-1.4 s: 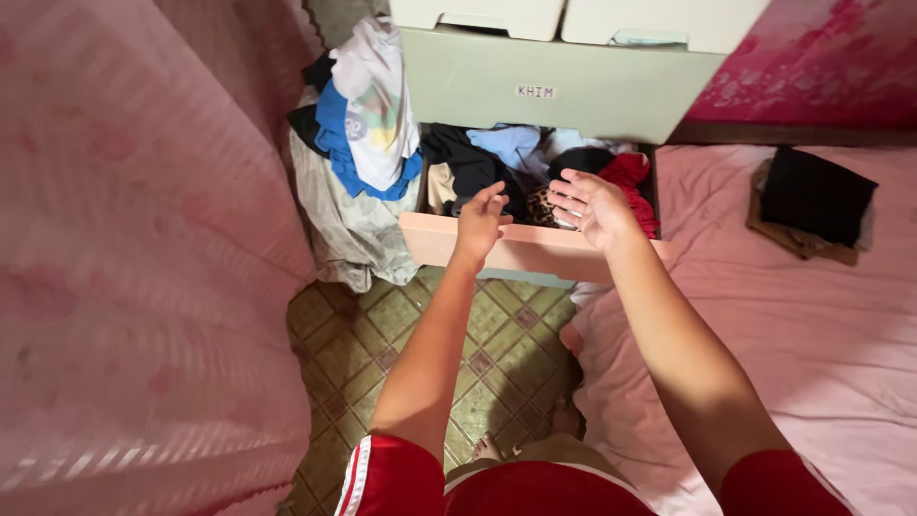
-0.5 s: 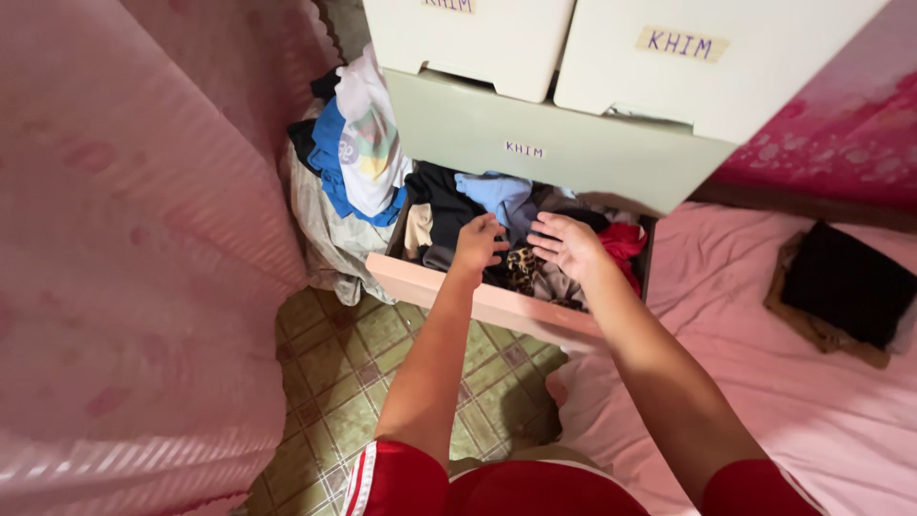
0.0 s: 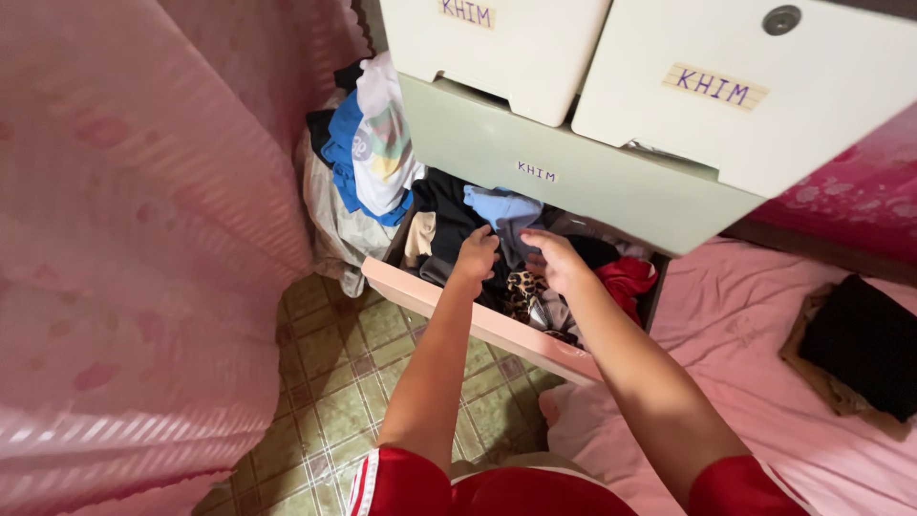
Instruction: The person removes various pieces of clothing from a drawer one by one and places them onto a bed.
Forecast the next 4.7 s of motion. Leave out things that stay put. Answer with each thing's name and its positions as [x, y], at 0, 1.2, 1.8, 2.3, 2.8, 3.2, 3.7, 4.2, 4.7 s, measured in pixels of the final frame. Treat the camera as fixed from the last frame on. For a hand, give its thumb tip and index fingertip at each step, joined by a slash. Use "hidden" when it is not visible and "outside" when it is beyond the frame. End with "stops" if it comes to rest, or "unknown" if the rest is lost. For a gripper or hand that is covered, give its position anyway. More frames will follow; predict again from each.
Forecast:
light blue garment: [503, 212] [507, 255] [565, 234] [564, 238] [539, 246] [504, 241] [390, 275] [235, 441] outside
left hand: [496, 238]/[490, 227] [499, 250]/[505, 263] [553, 256]/[550, 242] [524, 264]/[523, 240] [481, 232]/[492, 231] [442, 242]/[457, 241] [351, 328]/[336, 301] outside outside
right hand: [525, 238]/[522, 233] [526, 301]/[515, 287] [599, 271]/[566, 259] [613, 221]/[585, 219] [569, 238]/[551, 229] [532, 228]/[514, 222] [410, 252]/[389, 254] [246, 378]/[232, 393] outside

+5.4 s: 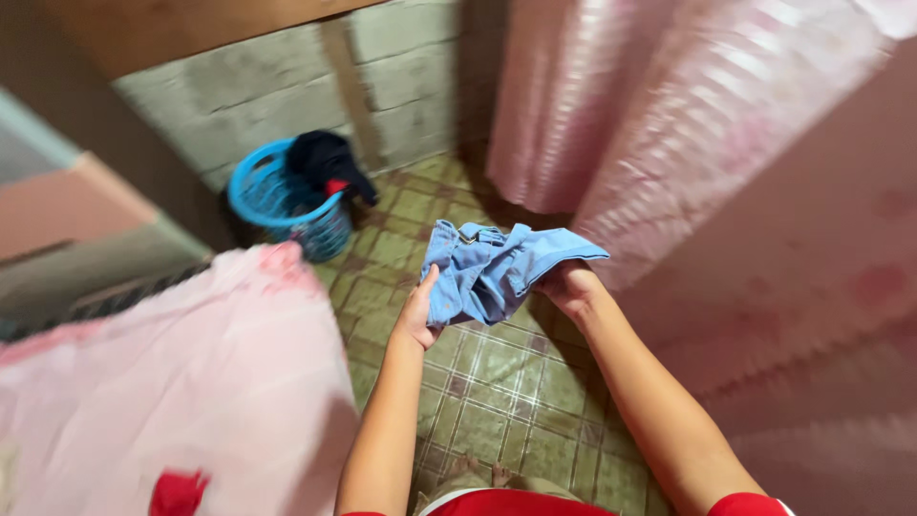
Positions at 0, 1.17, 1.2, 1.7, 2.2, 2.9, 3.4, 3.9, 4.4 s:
light blue garment: [502, 268] [123, 419] [112, 422] [40, 459] [91, 457] [91, 457] [91, 457] [91, 457] hidden
left hand: [436, 266]/[455, 267] outside/[14, 515] outside outside outside [26, 371]/[47, 349] [228, 300]/[247, 282] [390, 273]/[405, 264] [484, 272]/[498, 267]
right hand: [547, 243]/[531, 246] [76, 373]/[69, 392] [64, 375]/[58, 392] outside outside [134, 284]/[131, 285] [332, 267]/[330, 260] [478, 255]/[471, 247] [574, 276]/[568, 262]

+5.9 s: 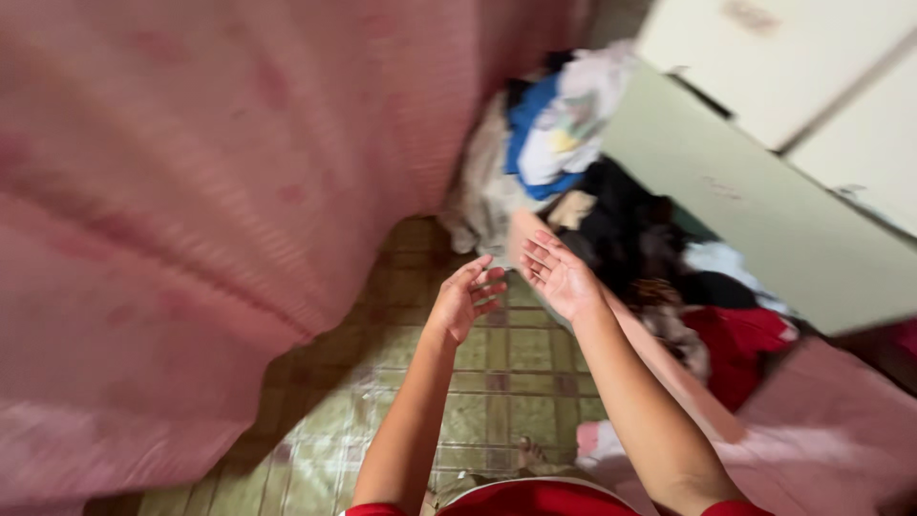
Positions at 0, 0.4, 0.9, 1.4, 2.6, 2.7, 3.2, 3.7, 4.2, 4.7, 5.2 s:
white striped and leopard-print clothes bundle: [665, 312] [665, 312] [665, 312] [665, 312] [679, 316] [679, 317] [699, 313] [716, 319] [751, 292] [776, 235] [743, 237]
left hand: [477, 267]/[490, 259] [621, 258]/[631, 254] [657, 234]/[665, 236] [664, 216]/[670, 224] [663, 324]/[674, 312] [662, 316]/[661, 315] [677, 307]/[662, 283] [685, 305]/[675, 296] [728, 274]/[687, 240] [750, 275]/[745, 267] [761, 203]/[769, 225]
right hand: [551, 247]/[539, 236] [690, 260]/[673, 246] [728, 256]/[712, 243] [722, 267]/[713, 256] [682, 336]/[688, 338] [685, 338]/[698, 336] [740, 308]/[737, 302] [759, 312]/[760, 303] [811, 277]/[814, 268] [883, 210]/[891, 203] [740, 294]/[772, 260]

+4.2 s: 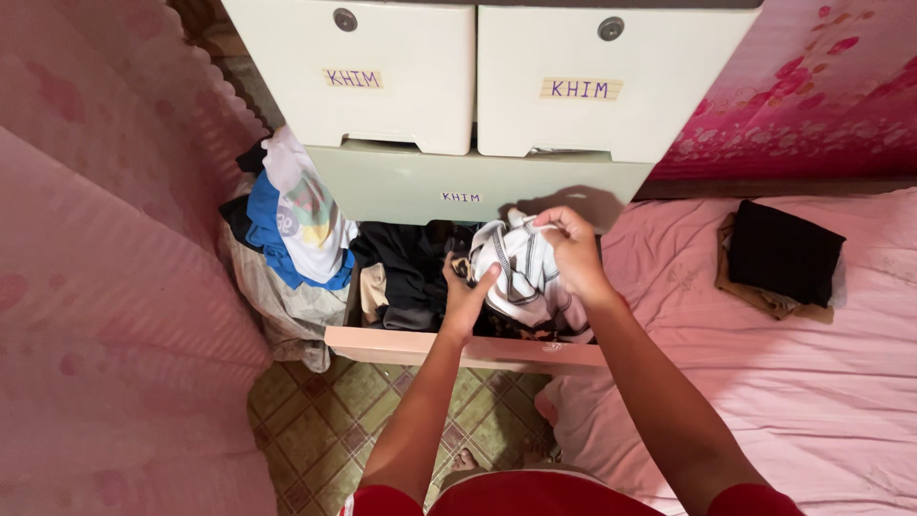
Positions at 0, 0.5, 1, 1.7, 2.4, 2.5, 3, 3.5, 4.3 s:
white striped and leopard-print clothes bundle: [519, 272] [492, 233] [476, 248] [474, 240] [465, 210] [470, 205] [443, 231] [403, 257] [316, 374]
left hand: [494, 270]/[451, 255] [507, 259]/[502, 249] [463, 213]/[484, 223] [452, 222]/[464, 229] [462, 264]/[363, 216] [461, 262]/[422, 214] [403, 245]/[368, 237] [371, 281]/[348, 272] [291, 422]/[291, 399]
right hand: [543, 231]/[538, 225] [530, 181]/[530, 175] [511, 289]/[510, 240] [532, 212]/[531, 191] [515, 155]/[498, 143] [509, 160]/[487, 150] [486, 218]/[483, 208] [437, 243]/[415, 251] [347, 337]/[322, 350]

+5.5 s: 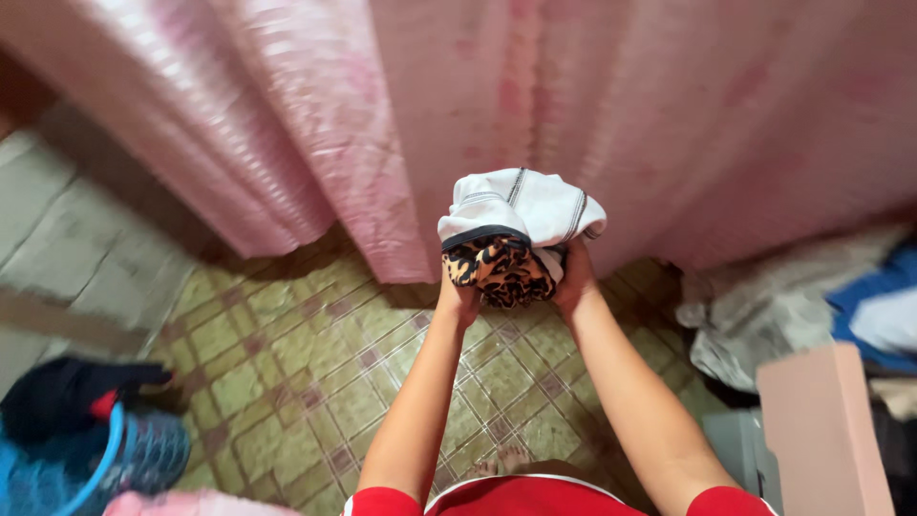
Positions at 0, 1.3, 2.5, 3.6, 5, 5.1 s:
white striped and leopard-print clothes bundle: [516, 234] [355, 322] outside outside stops
left hand: [486, 251]/[482, 232] [329, 390]/[319, 370] outside outside outside/[123, 506] [196, 463]/[168, 442]
right hand: [566, 221]/[535, 220] [392, 287]/[357, 313] outside outside [194, 413]/[177, 414] [239, 366]/[221, 365]

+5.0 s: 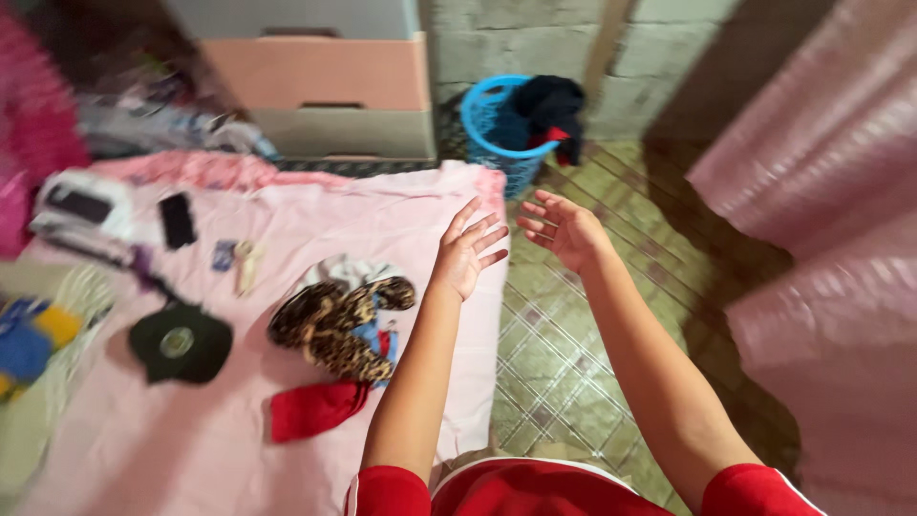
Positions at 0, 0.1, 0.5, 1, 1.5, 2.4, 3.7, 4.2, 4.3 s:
left hand: [482, 226]/[477, 200] [524, 225]/[520, 200] [641, 235]/[639, 211] [778, 278]/[773, 258] [860, 302]/[860, 293] outside outside outside outside
right hand: [552, 203]/[537, 194] [595, 212]/[580, 200] [720, 232]/[699, 220] [863, 290]/[836, 275] outside outside outside outside outside

